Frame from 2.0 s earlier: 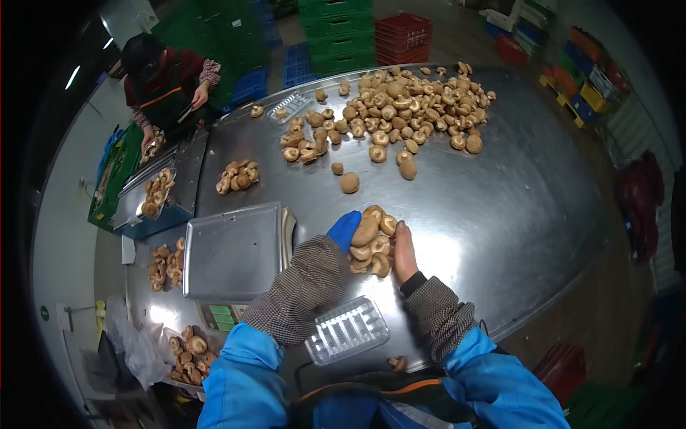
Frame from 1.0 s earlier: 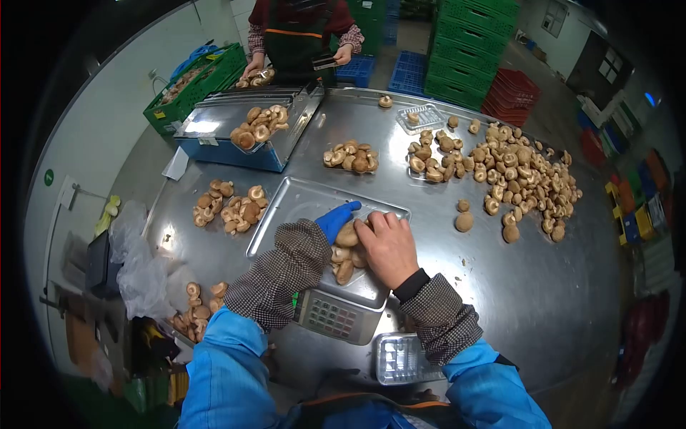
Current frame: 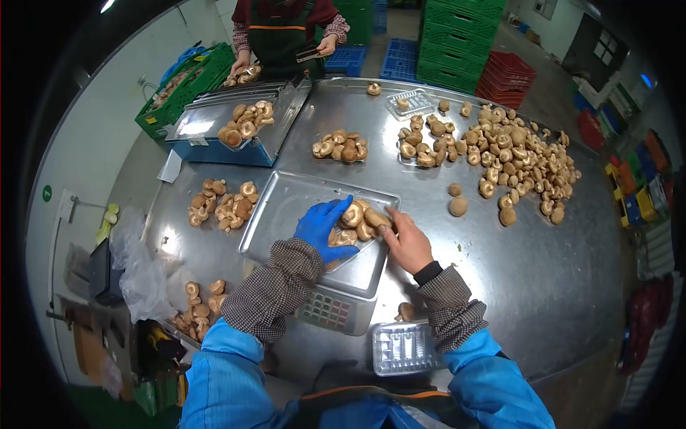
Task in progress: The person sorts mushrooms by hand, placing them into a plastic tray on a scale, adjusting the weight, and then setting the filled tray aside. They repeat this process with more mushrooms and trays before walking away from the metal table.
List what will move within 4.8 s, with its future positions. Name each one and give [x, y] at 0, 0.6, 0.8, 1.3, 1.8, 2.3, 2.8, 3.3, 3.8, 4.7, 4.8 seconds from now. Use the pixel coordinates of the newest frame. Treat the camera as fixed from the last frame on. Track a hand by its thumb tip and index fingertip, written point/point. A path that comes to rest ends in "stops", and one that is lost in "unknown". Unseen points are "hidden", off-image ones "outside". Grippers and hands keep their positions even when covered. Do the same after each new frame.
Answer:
clear plastic tray of mushrooms: [357, 225] [343, 235] [343, 235] [359, 228] [351, 233] [349, 242] [340, 243] [341, 243] [353, 234] [342, 238] [342, 239]
small brown mushroom: [406, 311] [402, 314] [403, 311] [401, 193] [374, 211] [372, 225] stops
left hand: [351, 249]/[348, 198] [266, 253]/[268, 241] [292, 260]/[275, 227] [357, 261]/[330, 202] [345, 256]/[326, 203] [346, 257]/[326, 206] [287, 243]/[270, 215] [317, 243]/[302, 208] [340, 227]/[330, 199] [297, 268]/[290, 263] [306, 266]/[298, 260]
right hand: [386, 226]/[392, 212] [402, 315]/[405, 303] [402, 314]/[404, 301] [395, 201]/[403, 185] [377, 214]/[382, 204] [377, 225]/[382, 224] [419, 275]/[419, 268] [412, 368]/[419, 360] [408, 381]/[413, 379] [421, 383]/[421, 379] [423, 384]/[419, 379]

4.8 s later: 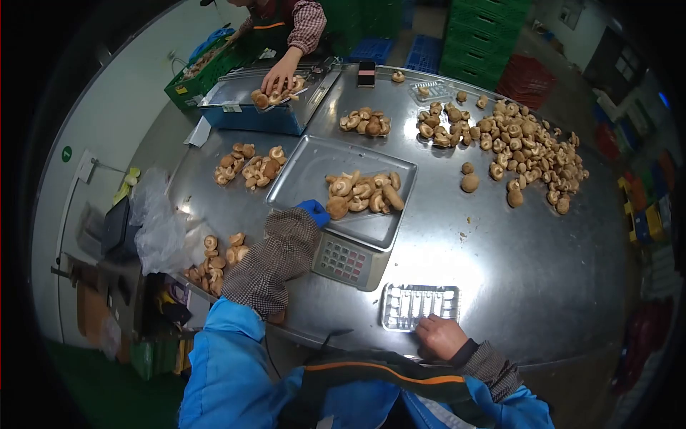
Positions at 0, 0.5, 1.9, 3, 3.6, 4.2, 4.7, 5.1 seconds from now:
clear plastic tray of mushrooms: [363, 195] [366, 189] [281, 90] stops
clear plastic tray for mushrooms: hidden hidden [411, 296] [558, 211] [504, 182] [499, 214] [433, 214] [361, 193]
pair of brown mushrooms: hidden hidden hidden hidden [491, 253] [491, 253] [491, 253] [477, 240]
left hand: [328, 217]/[320, 214] [334, 196]/[332, 203] [284, 110]/[295, 116] [484, 197]/[466, 156] [507, 196]/[495, 158] [513, 214]/[507, 176] [435, 191]/[434, 181] [358, 170]/[363, 159]
right hand: [428, 339]/[425, 334] [428, 339]/[425, 331] [431, 291]/[431, 285] [560, 204]/[562, 202] [520, 179]/[516, 180] [514, 214]/[501, 210] [475, 224]/[470, 226] [471, 245]/[481, 237]

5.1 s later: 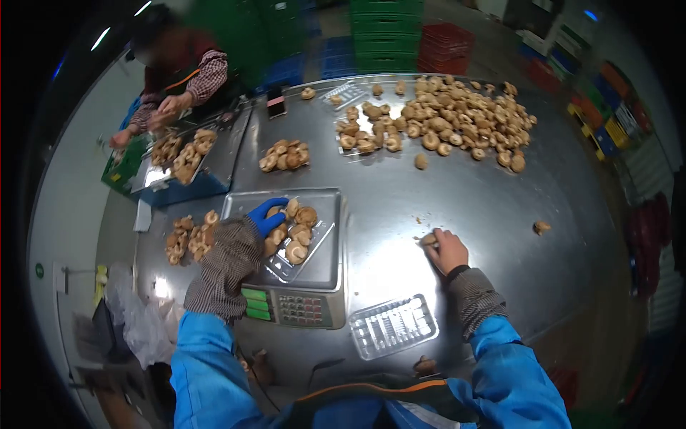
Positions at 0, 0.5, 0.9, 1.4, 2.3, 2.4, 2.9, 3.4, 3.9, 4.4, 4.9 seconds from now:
clear plastic tray for mushrooms: [296, 236] [287, 232] [288, 233] [287, 234] [304, 243] [304, 243] [304, 243] [304, 243] [306, 250] [295, 244] [295, 244]
round brown mushroom: [421, 162] [421, 162] [421, 162] [421, 162] [385, 179] [375, 184] [376, 206] [329, 252] [261, 230] stops
pair of brown mushrooms: [432, 240] [307, 214] [291, 220] [305, 268] stops
small mushroom stem piece: hidden hidden hidden hidden hidden hidden hidden [303, 218] [252, 249] [312, 362] [284, 379]
left hand: [283, 217]/[286, 201] [277, 235]/[260, 202] [295, 260]/[258, 221] [262, 226]/[260, 209] [297, 215]/[290, 214] [299, 215]/[292, 213] [308, 235]/[300, 229] [293, 223]/[288, 219] [239, 253]/[240, 253] [295, 355]/[289, 349] [263, 300]/[262, 295]
right hand: [427, 248]/[435, 235] [310, 229]/[323, 210] [295, 212]/[308, 190] [324, 199]/[332, 187] [381, 184]/[388, 172] [371, 190]/[378, 177] [371, 212]/[379, 199] [330, 266]/[334, 241] [263, 283]/[257, 273] [481, 236]/[494, 217] [539, 232]/[544, 224]

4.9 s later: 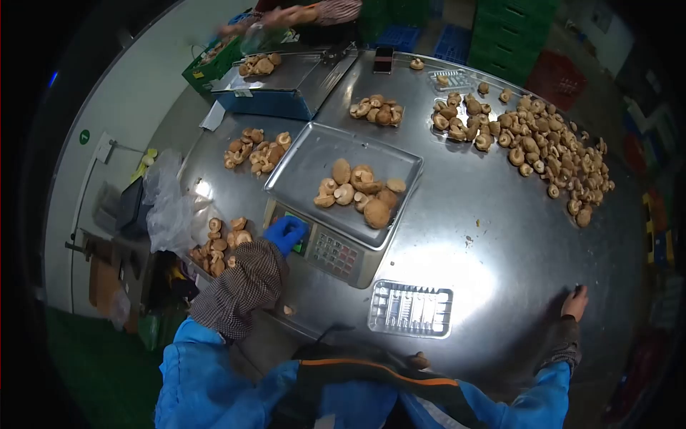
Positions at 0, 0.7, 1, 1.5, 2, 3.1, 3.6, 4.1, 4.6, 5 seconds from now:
clear plastic tray for mushrooms: [359, 193] [359, 193] [361, 183] [362, 175] [362, 174] [350, 171] [295, 91] [291, 77] stops
round brown mushroom: [341, 171] [341, 171] [341, 171] [341, 171] [341, 171] [324, 147] [266, 83] hidden hidden hidden
oval brown mushroom: [578, 291] [515, 264] stops
pair of brown mushrooms: [378, 210] [367, 204] [376, 202] [383, 191] [387, 188] [373, 183] [313, 83] hidden hidden hidden
left hand: [303, 230]/[304, 225] [323, 189]/[322, 192] [325, 190]/[323, 193] [326, 191]/[324, 194] [301, 182]/[300, 186] [321, 196]/[322, 184] [285, 116]/[275, 109] [290, 109]/[298, 110] [306, 218]/[320, 218] [369, 311]/[379, 304]
right hand: [574, 292]/[581, 287] [368, 223]/[386, 203] [371, 218]/[394, 202] [374, 205]/[396, 198] [417, 221]/[425, 215] [410, 221]/[417, 214] [396, 337]/[402, 334] [404, 345]/[404, 338] [406, 344]/[409, 342] [392, 337]/[397, 334]

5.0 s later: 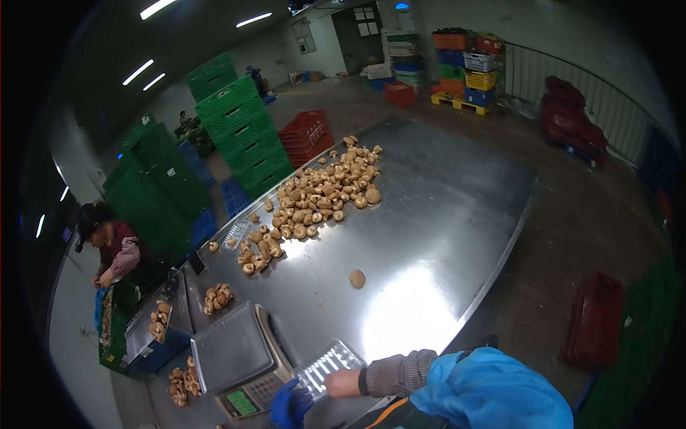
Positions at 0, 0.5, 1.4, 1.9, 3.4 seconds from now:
stack of empty clear plastic trays: [328, 371] [329, 373] [344, 357] stops
left hand: [287, 391]/[294, 384] [352, 411]/[361, 404] [553, 340]/[553, 342] [573, 266]/[574, 270] [554, 144]/[553, 147]
right hand: [338, 393]/[338, 389] [341, 400]/[343, 395] [555, 354]/[552, 361] [578, 287]/[577, 296] [559, 149]/[561, 151]

